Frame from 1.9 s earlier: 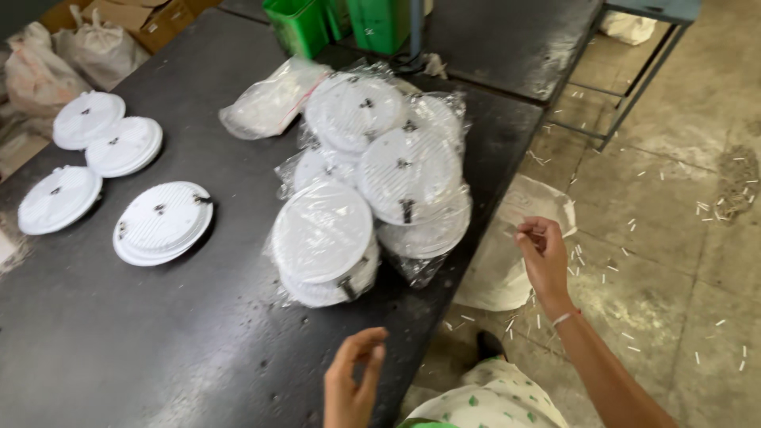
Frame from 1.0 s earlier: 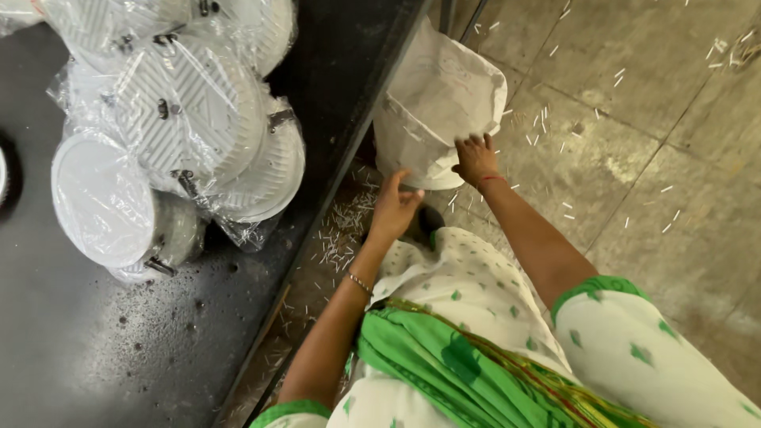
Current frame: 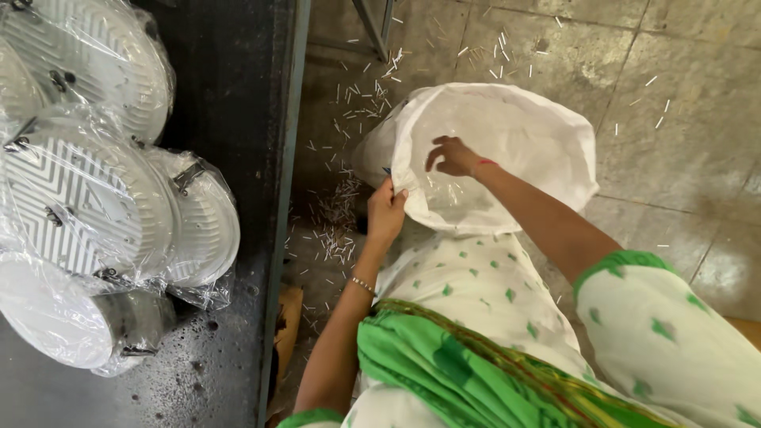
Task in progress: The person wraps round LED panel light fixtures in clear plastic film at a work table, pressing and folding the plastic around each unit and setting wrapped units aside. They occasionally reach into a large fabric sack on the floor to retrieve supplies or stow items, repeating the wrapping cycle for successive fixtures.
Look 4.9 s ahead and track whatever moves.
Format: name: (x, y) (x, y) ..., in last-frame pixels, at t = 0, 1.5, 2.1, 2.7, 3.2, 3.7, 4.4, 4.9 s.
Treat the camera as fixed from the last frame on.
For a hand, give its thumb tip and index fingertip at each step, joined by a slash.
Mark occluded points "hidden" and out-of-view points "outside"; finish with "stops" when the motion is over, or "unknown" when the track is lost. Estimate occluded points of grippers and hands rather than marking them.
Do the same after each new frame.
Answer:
white fabric sack: (493, 155) (421, 121) stops
clear plastic bag: hidden (288, 164) outside (177, 416) (186, 390) (178, 394) (177, 421) (190, 409)
left hand: (406, 191)/(405, 180) (270, 231)/(260, 208) outside outside outside outside outside (168, 410)/(135, 420)
right hand: (436, 168)/(423, 169) (306, 117)/(300, 104) (104, 389)/(117, 363) (184, 393)/(175, 399) (211, 368)/(193, 389) (164, 414)/(114, 427) (191, 397)/(157, 398) (231, 404)/(211, 405)

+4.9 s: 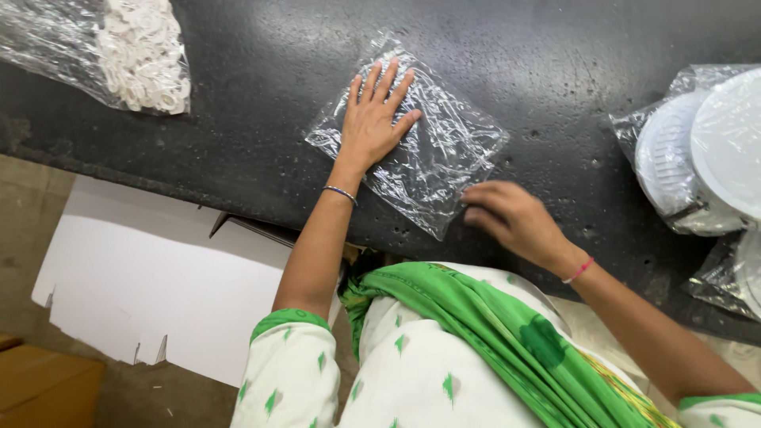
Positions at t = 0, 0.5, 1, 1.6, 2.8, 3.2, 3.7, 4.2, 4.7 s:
clear plastic bag: (413, 137) (408, 132) (402, 138) (407, 136) (376, 93) (387, 126) (375, 115) (374, 108) (388, 98)
round white LED panel light: hidden hidden outside outside (531, 188) (517, 175) (477, 174) (463, 164) (448, 158)
left hand: (419, 113)/(411, 71) (412, 113)/(403, 70) (406, 112)/(395, 70) (409, 114)/(398, 71) (428, 131)/(424, 128) (461, 150)/(457, 146) (460, 148)/(457, 143) (450, 146)/(448, 140) (461, 151)/(458, 147)
right hand: (469, 222)/(462, 193) (504, 119)/(497, 121) outside outside (536, 249)/(532, 221) (501, 233)/(496, 205) (482, 227)/(477, 203) (485, 211)/(483, 186) (469, 206)/(459, 195)

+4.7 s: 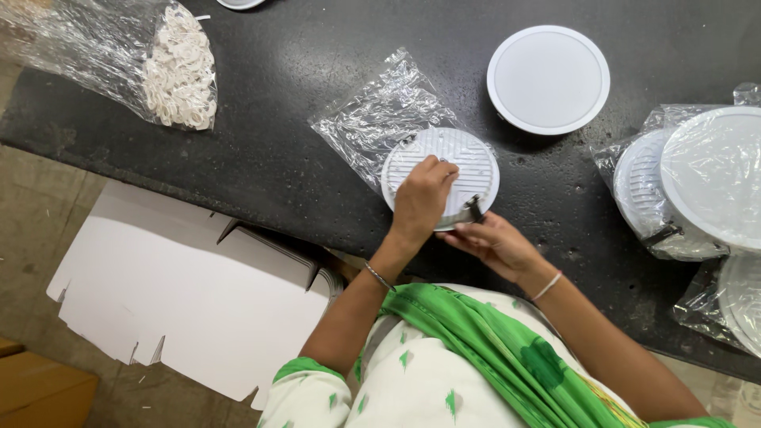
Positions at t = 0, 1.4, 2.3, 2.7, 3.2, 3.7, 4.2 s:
clear plastic bag: (390, 125) (412, 116) (477, 215) (479, 221) (464, 226) (463, 227) (466, 231)
round white LED panel light: (440, 177) (404, 111) (470, 228) (473, 231) (458, 236) (456, 240) (464, 242)
left hand: (455, 174)/(453, 171) (422, 160)/(428, 154) (460, 175)/(456, 161) (478, 184)/(478, 164) (452, 181)/(445, 167) (423, 171)/(437, 169) (450, 165)/(456, 160)
right hand: (463, 227)/(455, 218) (468, 180)/(450, 170) (502, 185)/(487, 178) (491, 209)/(477, 185) (473, 212)/(469, 200) (477, 215)/(458, 192) (471, 196)/(464, 196)

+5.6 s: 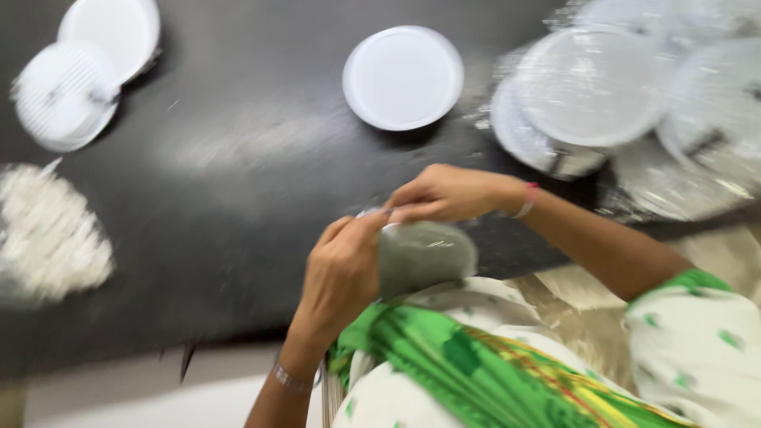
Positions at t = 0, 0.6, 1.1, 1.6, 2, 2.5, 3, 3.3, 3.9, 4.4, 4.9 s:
white fabric sack: (583, 289) (583, 289) (583, 289) (583, 289) (639, 253) (565, 293) (671, 354) (652, 321) (622, 255) stops
clear plastic bag: (419, 250) (588, 77) (589, 80) (559, 80) stops
round white LED panel light: (421, 254) (587, 80) (589, 80) (560, 81) stops
clear plastic bag: hidden hidden hidden hidden hidden hidden hidden hidden outside (662, 222) (383, 185)
left hand: (371, 236)/(384, 218) (333, 212)/(303, 171) (382, 223)/(360, 184) (550, 269)/(552, 235) (637, 298)/(655, 278) (562, 276)/(577, 254) (657, 320)/(688, 288) (668, 277)/(688, 236) (658, 292)/(655, 252) (648, 181)/(614, 151) (297, 193)/(305, 202)
right hand: (394, 221)/(385, 215) (650, 124)/(647, 120) (586, 143)/(588, 107) outside (625, 299)/(630, 289) (569, 357)/(565, 354) (618, 298)/(603, 299) (648, 268)/(628, 274) (757, 302)/outside (719, 271)/(713, 256) (475, 166)/(468, 167)

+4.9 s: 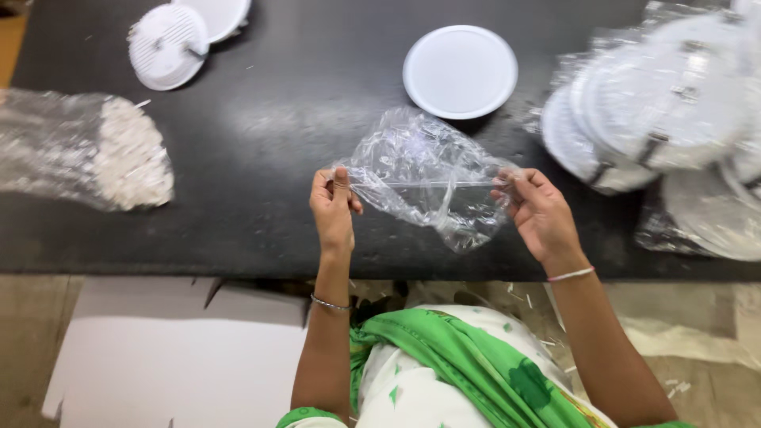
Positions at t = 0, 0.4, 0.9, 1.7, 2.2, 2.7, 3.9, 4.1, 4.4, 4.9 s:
clear plastic bag: (426, 178) (392, 188) (383, 164) (364, 160) (347, 175) (357, 169) (354, 177) (349, 174) (347, 174) (343, 177)
left hand: (343, 171)/(349, 182) (331, 192)/(332, 206) (311, 189)/(304, 191) (288, 194)/(289, 186) (339, 148)/(322, 121) (356, 155)/(333, 125) (342, 141)/(312, 119) (382, 147)/(335, 122) (421, 184)/(389, 141) (424, 101)/(408, 82)
right hand: (521, 176)/(514, 176) (431, 214)/(420, 204) (381, 191)/(378, 124) (350, 174)/(328, 136) (388, 170)/(377, 137) (382, 232)/(385, 193) (421, 161)/(418, 143) (468, 127)/(465, 105) (441, 141)/(443, 93) (458, 53)/(480, 17)

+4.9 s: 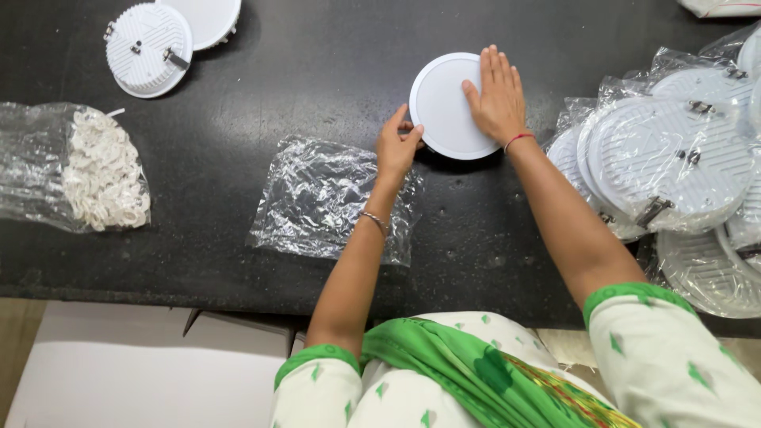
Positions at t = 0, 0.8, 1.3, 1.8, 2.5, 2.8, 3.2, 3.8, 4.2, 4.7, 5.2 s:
round white LED panel light: (461, 106) (463, 106) (473, 77) (457, 191) (411, 221) (420, 203) (397, 206) (359, 191) (356, 198) (435, 267) (439, 284)
clear plastic bag: (333, 200) (333, 200) (329, 193) (323, 194) (313, 192) (338, 161) (355, 191) (362, 197) (364, 196) (427, 244) (434, 262)
left hand: (423, 125)/(406, 102) (412, 143)/(392, 120) (397, 206)/(398, 203) (389, 189)/(388, 157) (412, 205)/(419, 167) (416, 212)/(431, 170) (447, 235)/(453, 182) (387, 262)/(385, 210) (386, 220)/(392, 205) (382, 217)/(392, 226) (413, 234)/(402, 221)
right hand: (461, 79)/(485, 43) (466, 181)/(467, 164) (477, 100)/(471, 88) (520, 186)/(502, 178) (460, 244)/(445, 226) (464, 229)/(452, 212) (445, 224)/(435, 211) (409, 210)/(403, 202) (462, 197)/(451, 191) (455, 216)/(438, 206) (444, 239)/(442, 234)

